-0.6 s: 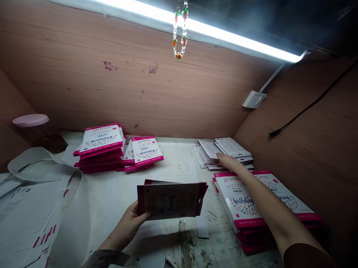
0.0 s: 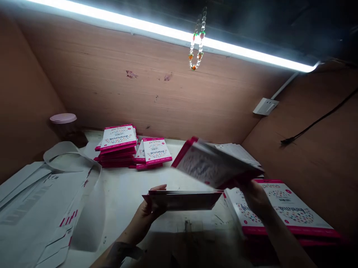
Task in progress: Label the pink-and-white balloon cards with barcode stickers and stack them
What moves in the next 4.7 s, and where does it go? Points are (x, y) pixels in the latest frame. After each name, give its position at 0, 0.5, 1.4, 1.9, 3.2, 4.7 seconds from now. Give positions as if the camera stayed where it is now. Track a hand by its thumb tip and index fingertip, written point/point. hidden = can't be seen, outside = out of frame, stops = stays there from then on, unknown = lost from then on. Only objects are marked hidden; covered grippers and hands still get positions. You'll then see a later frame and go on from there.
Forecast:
stack of pink-and-white balloon cards: (182, 200) (176, 235) (184, 262) (183, 259) (147, 224) (151, 227)
pink-and-white balloon card: (215, 165) (183, 216) (186, 249) (185, 248) hidden hidden
left hand: (164, 204)/(165, 188) (152, 234)/(142, 209) (150, 253)/(153, 225) (147, 247)/(151, 240) (143, 261)/(145, 227) (143, 265)/(151, 223)
right hand: (236, 179)/(229, 181) (215, 240)/(204, 217) (191, 258)/(192, 242) (194, 255)/(195, 254) (162, 204)/(166, 193) (158, 264)/outside

